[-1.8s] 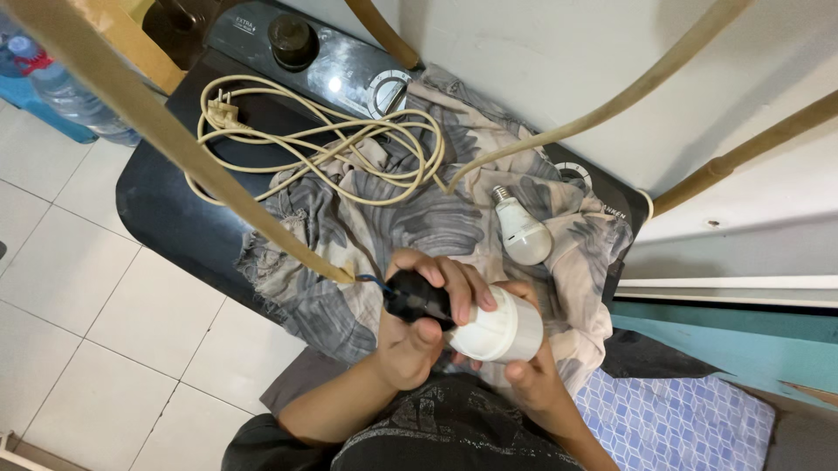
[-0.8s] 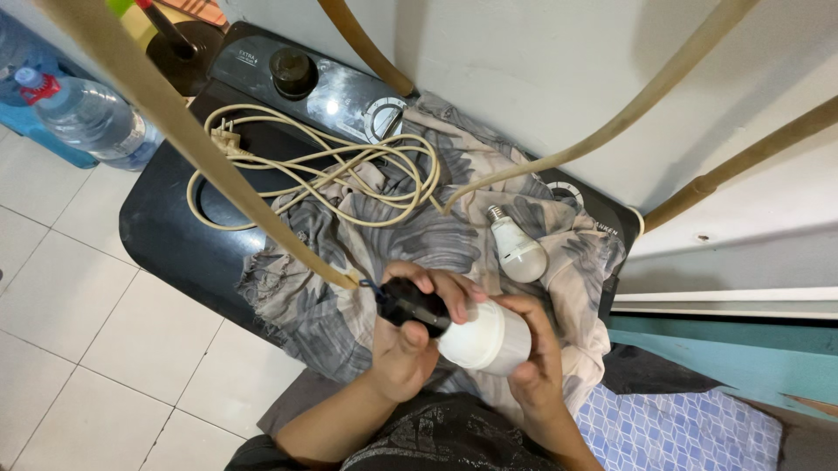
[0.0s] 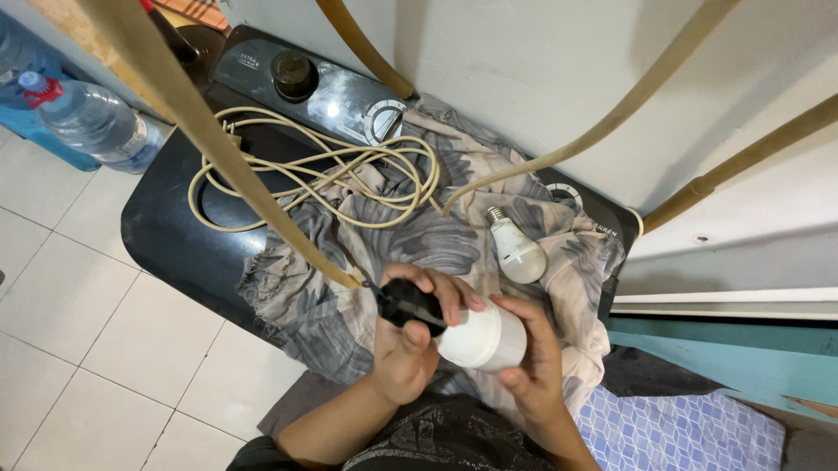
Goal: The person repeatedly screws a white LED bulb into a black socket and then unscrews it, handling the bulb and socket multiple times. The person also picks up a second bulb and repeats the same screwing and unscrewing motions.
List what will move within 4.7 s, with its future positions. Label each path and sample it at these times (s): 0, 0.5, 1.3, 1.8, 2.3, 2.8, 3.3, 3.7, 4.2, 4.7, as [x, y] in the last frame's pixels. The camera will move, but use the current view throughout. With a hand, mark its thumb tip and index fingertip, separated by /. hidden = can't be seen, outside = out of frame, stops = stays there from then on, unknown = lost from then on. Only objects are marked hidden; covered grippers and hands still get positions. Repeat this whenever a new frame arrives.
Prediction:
black lamp socket on a cord: [411, 306] [403, 296] [405, 295] [426, 302] [414, 289] [431, 303] [435, 313] [414, 295] [442, 312] [436, 307]
white cylindrical LED bulb: [483, 336] [475, 325] [475, 325] [488, 336] [479, 323] [489, 331] [492, 344] [477, 325] [491, 351] [489, 349]
left hand: [415, 336]/[428, 290] [412, 317]/[417, 278] [412, 315]/[420, 274] [431, 329]/[445, 285] [421, 308]/[431, 269] [442, 327]/[448, 286] [448, 336]/[456, 299] [411, 319]/[430, 273] [444, 337]/[461, 301] [446, 333]/[459, 295]
right hand: [509, 373]/[502, 305] [485, 389]/[515, 301] [471, 387]/[518, 301] [525, 357]/[503, 298] [467, 360]/[507, 307] [474, 374]/[498, 297] [493, 378]/[494, 296] [535, 343]/[496, 287] [527, 342]/[471, 299] [501, 371]/[494, 307]

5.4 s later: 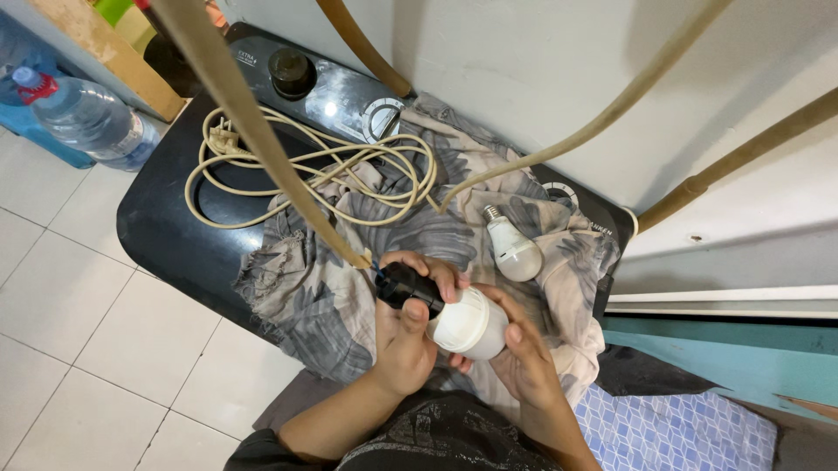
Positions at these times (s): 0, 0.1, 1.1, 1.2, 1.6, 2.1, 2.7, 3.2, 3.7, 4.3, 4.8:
black lamp socket on a cord: [410, 289] [410, 287] [409, 287] [409, 284] [403, 291] [416, 294] [416, 297] [408, 296] [404, 292] [400, 294] [387, 284]
white cylindrical LED bulb: [470, 324] [471, 321] [472, 316] [471, 312] [470, 319] [479, 318] [476, 327] [472, 324] [468, 324] [463, 329] [519, 274]
left hand: [412, 312]/[423, 273] [415, 307]/[426, 268] [417, 307]/[422, 268] [416, 302]/[420, 264] [412, 311]/[414, 267] [422, 315]/[428, 273] [420, 320]/[430, 277] [412, 320]/[422, 274] [407, 313]/[417, 270] [396, 315]/[417, 273] [388, 301]/[397, 263]
right hand: [514, 323]/[467, 287] [512, 334]/[482, 288] [483, 355]/[498, 290] [463, 351]/[504, 298] [530, 343]/[505, 282] [471, 355]/[505, 294] [519, 331]/[474, 294] [465, 362]/[501, 302] [473, 362]/[491, 295] [503, 342]/[461, 294] [538, 314]/[548, 266]

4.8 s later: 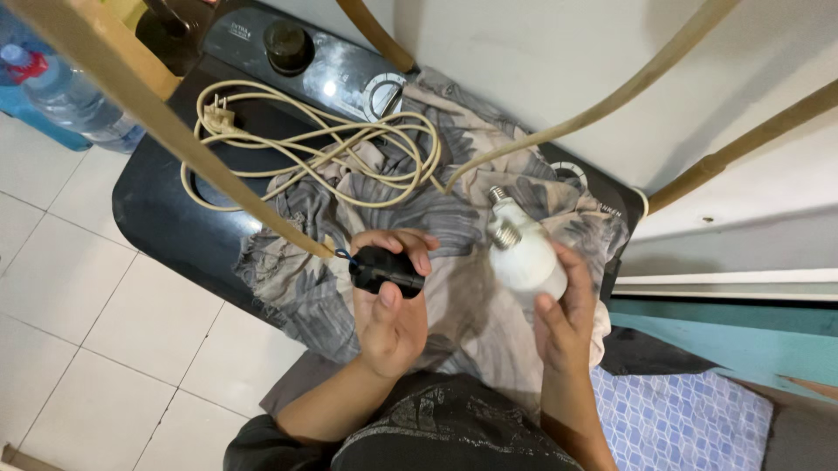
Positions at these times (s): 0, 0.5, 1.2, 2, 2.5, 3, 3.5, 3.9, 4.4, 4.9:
black lamp socket on a cord: [386, 271] [387, 273] [388, 271] [390, 271] [389, 271] [399, 270] [388, 263] [382, 260] [375, 259] [357, 262]
white cylindrical LED bulb: [526, 260] [466, 256] [462, 263] [468, 251] [428, 231] stops
white round-domed LED bulb: [508, 209] [508, 209] [508, 209] [508, 209] [518, 222] [531, 220] [498, 271] [456, 287] [465, 269] [445, 285]
left hand: [388, 289]/[396, 249] [388, 291]/[394, 248] [390, 288]/[399, 247] [393, 286]/[401, 248] [390, 290]/[398, 249] [394, 291]/[411, 247] [384, 282]/[401, 238] [380, 277]/[395, 236] [371, 274]/[388, 239] [348, 280]/[374, 242]
right hand: [543, 298]/[554, 248] [465, 287]/[481, 249] [455, 295]/[473, 254] [459, 284]/[481, 244] [521, 253]/[529, 220] [525, 243]/[544, 207] [547, 296]/[522, 247] [491, 307]/[473, 270] [511, 287]/[487, 249] [514, 299]/[479, 257]

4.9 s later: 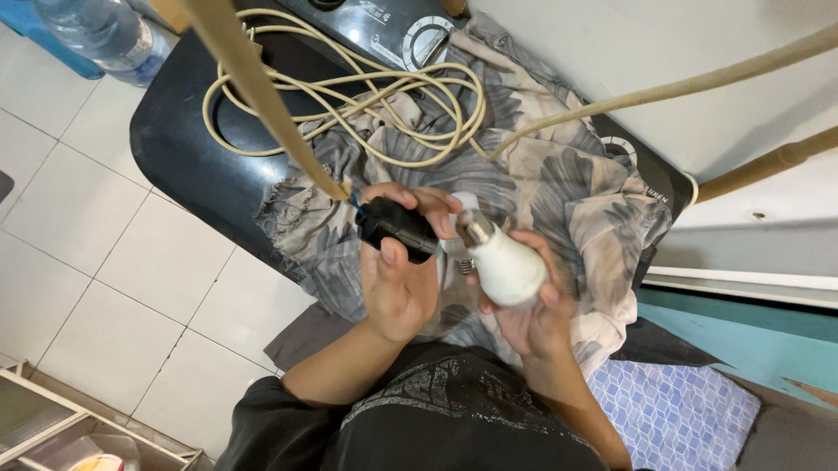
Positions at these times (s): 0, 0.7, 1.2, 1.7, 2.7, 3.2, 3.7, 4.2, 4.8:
black lamp socket on a cord: [395, 229] [439, 241] [442, 234] [455, 240] [465, 249] [451, 245] [462, 243] [460, 236] [451, 237]
white round-domed LED bulb: [505, 264] [507, 296] [505, 297] [516, 297] [524, 293] [515, 284] [520, 294] [523, 285] [517, 280]
left hand: [387, 248]/[413, 208] [428, 260]/[460, 221] [429, 255]/[463, 217] [447, 262]/[475, 221] [474, 283]/[484, 229] [459, 273]/[463, 221] [464, 271]/[478, 221] [466, 262]/[476, 215] [465, 262]/[468, 217]
right hand: [551, 282]/[512, 234] [534, 336]/[533, 260] [553, 335]/[535, 278] [517, 343]/[541, 263] [575, 328]/[536, 260] [488, 321]/[550, 266] [586, 314]/[509, 259] [507, 326]/[548, 256] [487, 323]/[556, 263]

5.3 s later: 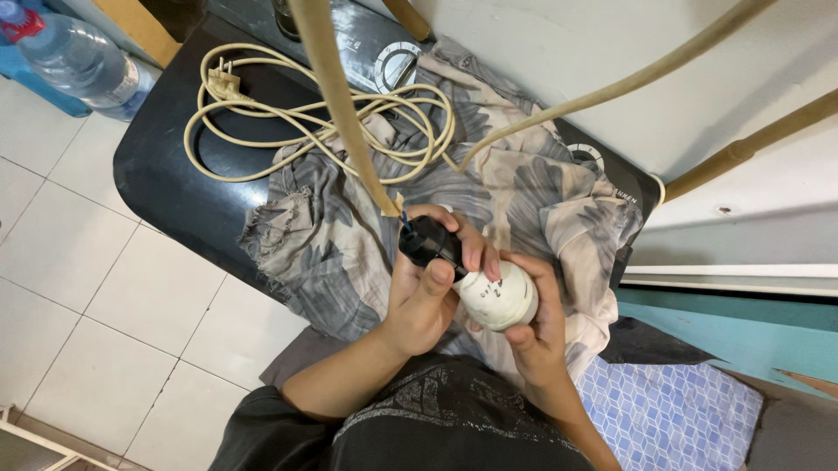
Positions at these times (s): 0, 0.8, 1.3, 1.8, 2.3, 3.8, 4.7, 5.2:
black lamp socket on a cord: [432, 246] [443, 255] [431, 248] [447, 260] [454, 270] [455, 261] [440, 241] [440, 259]
white round-domed LED bulb: [499, 294] [501, 300] [496, 288] [505, 305] [510, 305] [507, 311] [501, 285] [499, 299]
left hand: [436, 272]/[452, 230] [450, 282]/[467, 237] [444, 271]/[448, 228] [461, 289]/[469, 245] [470, 301]/[474, 256] [467, 292]/[476, 251] [449, 259]/[456, 221] [446, 285]/[455, 241]
right hand: [519, 336]/[510, 262] [533, 332]/[504, 266] [463, 317]/[515, 271] [495, 340]/[511, 268] [497, 332]/[508, 265] [498, 339]/[511, 272] [496, 327]/[524, 255] [566, 287]/[481, 268]

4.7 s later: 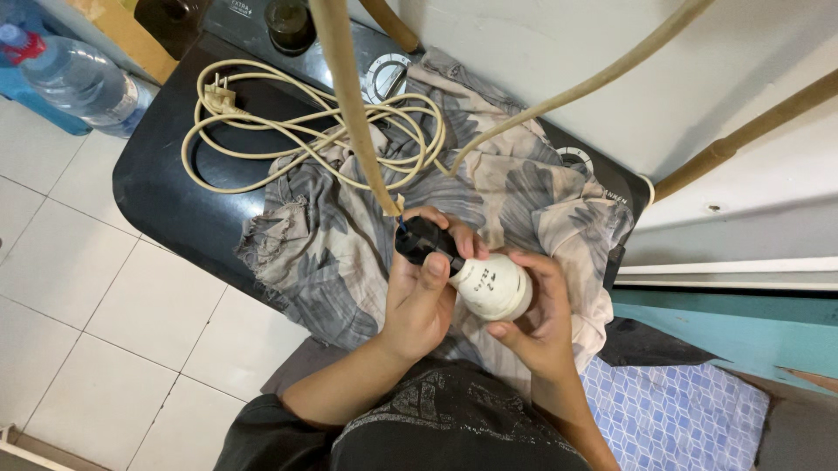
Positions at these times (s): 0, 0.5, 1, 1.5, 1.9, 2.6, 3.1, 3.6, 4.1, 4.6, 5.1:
black lamp socket on a cord: [428, 245] [429, 262] [421, 248] [428, 251] [420, 248] [425, 246] [431, 252] [407, 243] [402, 245] [398, 247] [389, 245]
white round-domed LED bulb: [492, 287] [491, 302] [487, 290] [490, 294] [483, 293] [487, 288] [489, 296] [544, 253] [521, 204] stops
left hand: [436, 261]/[444, 225] [434, 287]/[443, 244] [426, 265]/[437, 228] [429, 268]/[445, 231] [423, 263]/[435, 226] [426, 261]/[439, 225] [434, 269]/[449, 234] [413, 262]/[419, 219] [405, 261]/[413, 221] [402, 260]/[410, 223] [393, 257]/[399, 220]
right hand: [488, 329]/[514, 257] [556, 287]/[473, 271] [470, 328]/[520, 273] [536, 309]/[490, 259] [480, 340]/[507, 273] [478, 328]/[510, 271] [514, 317]/[492, 264] [557, 286]/[568, 239] [511, 231]/[541, 198] [502, 225]/[534, 190] [502, 231]/[543, 190]

